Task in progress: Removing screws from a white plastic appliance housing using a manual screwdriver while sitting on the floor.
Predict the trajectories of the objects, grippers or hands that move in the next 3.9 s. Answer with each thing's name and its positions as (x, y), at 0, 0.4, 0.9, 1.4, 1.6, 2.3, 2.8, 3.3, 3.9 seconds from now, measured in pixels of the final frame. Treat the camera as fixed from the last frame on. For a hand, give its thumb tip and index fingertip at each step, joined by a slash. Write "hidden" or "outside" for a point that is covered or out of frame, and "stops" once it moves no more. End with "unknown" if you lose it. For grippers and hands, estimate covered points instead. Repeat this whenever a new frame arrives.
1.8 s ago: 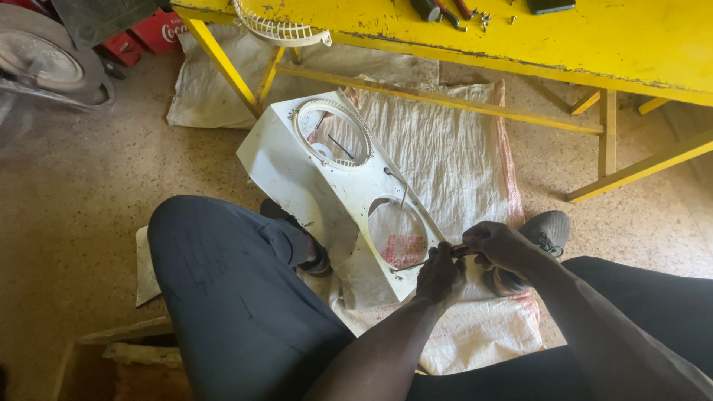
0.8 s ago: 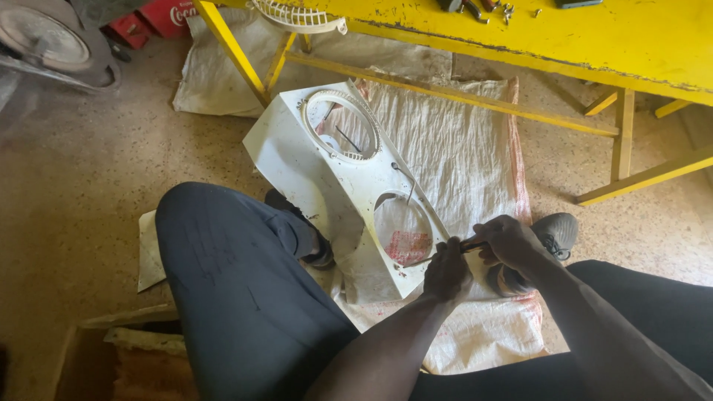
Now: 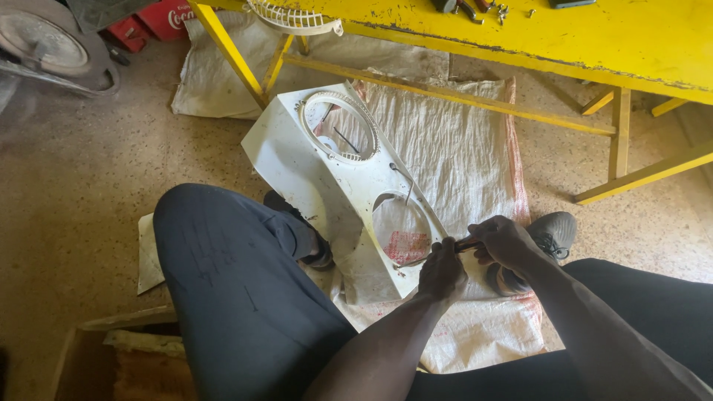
black and orange screwdriver: (453, 247) (455, 249) (454, 250) (457, 255) (459, 249) (464, 256) (452, 242) (513, 209) (547, 220)
left hand: (455, 260)/(455, 249) (455, 265)/(454, 248) (450, 259)/(445, 250) (459, 257)/(449, 243) (460, 261)/(458, 245) (460, 255)/(456, 245) (411, 263)/(402, 267) (401, 263)/(394, 267) (405, 270)/(398, 273)
right hand: (478, 231)/(482, 234) (477, 231)/(481, 240) (469, 242)/(472, 223) (464, 238)/(475, 242) (462, 240)/(469, 227) (473, 247)/(482, 244) (470, 230)/(469, 216) (525, 193)/(515, 188) (557, 200)/(548, 197)

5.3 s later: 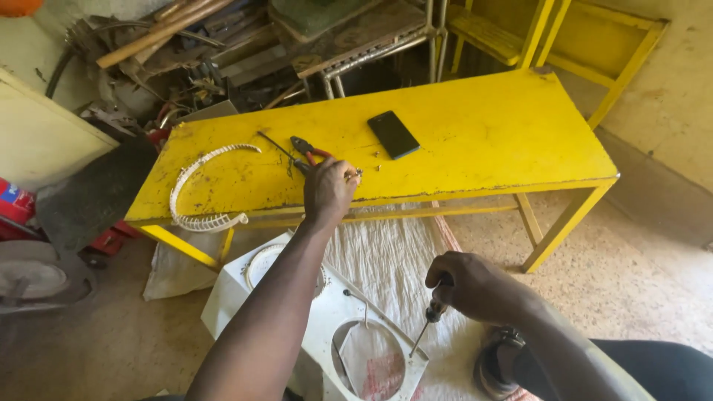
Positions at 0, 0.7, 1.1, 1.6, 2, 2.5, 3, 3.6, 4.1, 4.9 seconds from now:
black and orange screwdriver: (433, 313) (440, 312) outside outside outside outside (442, 379) (433, 364) (384, 248) (428, 298)
left hand: (354, 181)/(351, 173) (381, 376)/(376, 386) (385, 380)/(378, 382) (384, 375)/(381, 384) (379, 350)/(381, 357) (359, 317)/(360, 319) (378, 304)/(376, 304) (377, 290)/(373, 289) (337, 179)/(330, 180) (315, 295)/(313, 283)
right hand: (440, 295)/(435, 289) (438, 289)/(435, 284) (398, 387)/(403, 385) (413, 384)/(416, 380) (435, 381)/(441, 384) (449, 364)/(450, 359) (436, 338)/(437, 343) (433, 330)/(437, 335) (381, 199)/(381, 202) (409, 220)/(416, 225)

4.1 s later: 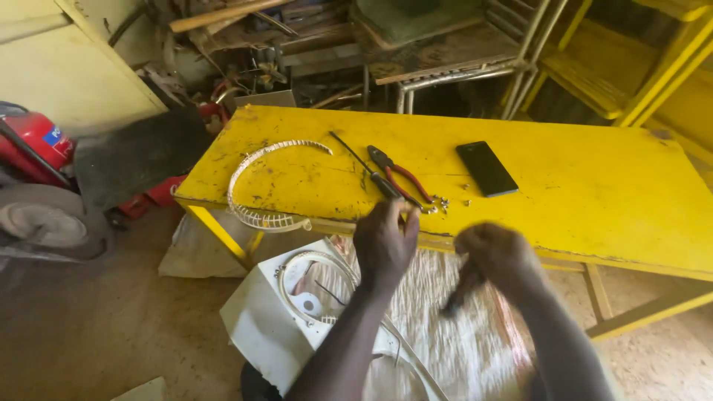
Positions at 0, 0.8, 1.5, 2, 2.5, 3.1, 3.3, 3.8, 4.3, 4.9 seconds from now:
black and orange screwdriver: (453, 304) (527, 399) (562, 374) (570, 384) (569, 378) outside outside (496, 382) outside (410, 374)
white appliance housing with two round openings: (317, 340) (337, 352) (341, 362) (351, 389) (377, 373) (363, 396) (364, 391) (367, 396) (358, 382) (358, 382)
left hand: (416, 212)/(407, 211) (345, 330)/(343, 314) (346, 344)/(334, 340) (366, 372)/(356, 369) (402, 356)/(399, 351) (386, 391)/(389, 387) outside outside outside/(386, 380) (401, 360)/(396, 353)
right hand: (460, 245)/(456, 246) (513, 288)/(515, 293) (553, 281)/(555, 294) (560, 284)/(561, 295) (563, 280)/(565, 294) (548, 311)/(543, 315) (518, 351)/(517, 352) (498, 349)/(505, 349) outside (423, 392)/(428, 374)

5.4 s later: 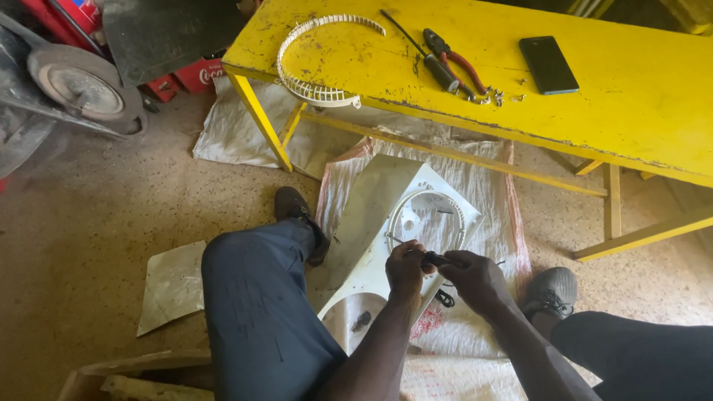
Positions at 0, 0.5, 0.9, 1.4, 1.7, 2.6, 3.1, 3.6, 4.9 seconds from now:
left hand: (421, 247)/(417, 243) (421, 247)/(417, 242) (422, 247)/(417, 241) (419, 243)/(415, 240) (415, 242)/(415, 242) (420, 237)/(428, 247) (431, 238)/(433, 249) (430, 244)/(429, 249) (395, 248)/(390, 243)
right hand: (438, 270)/(444, 256) (439, 271)/(444, 256) (439, 271)/(445, 256) (438, 264)/(438, 253) (432, 247)/(450, 238) (459, 266)/(449, 250) (449, 262)/(448, 252) (448, 255)/(463, 251) (450, 263)/(445, 253)

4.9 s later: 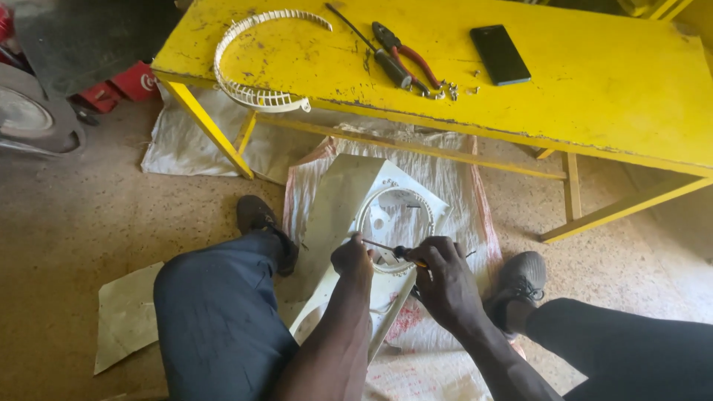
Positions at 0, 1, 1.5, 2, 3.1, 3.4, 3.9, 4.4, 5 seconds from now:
black and orange screwdriver: (401, 253) (401, 255) (397, 251) (406, 250) (451, 240) (565, 226) (532, 238) (428, 305) (434, 305)
small silver screw: hidden hidden hidden hidden (377, 225) (459, 104) (463, 114) stops
left hand: (364, 246)/(359, 241) (352, 231)/(358, 238) (351, 229)/(358, 239) (349, 238)/(357, 247) (372, 229)/(377, 220) (447, 116)/(447, 108) (391, 151)/(390, 154) (405, 288)/(418, 297) (414, 289)/(424, 297)
right hand: (417, 266)/(410, 256) (407, 257)/(422, 245) (410, 256)/(421, 251) (428, 271)/(415, 255) (482, 259)/(475, 237) (614, 263)/(617, 230) (569, 259)/(566, 233) (441, 312)/(446, 314) (444, 313)/(446, 308)

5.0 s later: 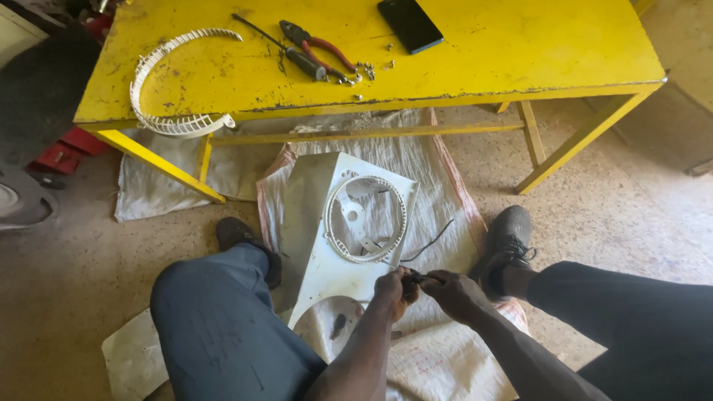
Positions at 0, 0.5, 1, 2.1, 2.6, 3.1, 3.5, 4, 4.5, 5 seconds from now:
black and orange screwdriver: (416, 277) (413, 278) (413, 276) (414, 270) (414, 281) (421, 285) (419, 286) (430, 280) (425, 278) (424, 278)
left hand: (397, 267)/(408, 272) (397, 267)/(407, 272) (396, 266)/(407, 271) (400, 265)/(408, 270) (414, 260)/(416, 274) (413, 267)/(421, 273) (418, 269)/(421, 275) (420, 258)/(425, 275) (420, 266)/(402, 272) (420, 267)/(422, 269)
right hand: (420, 284)/(425, 278) (417, 284)/(423, 277) (418, 282)/(423, 275) (429, 274)/(426, 285) (427, 276)/(427, 285) (439, 314)/(438, 301) (437, 283)/(435, 291) (432, 292)/(435, 276) (431, 272)/(441, 278) (441, 271)/(445, 286)

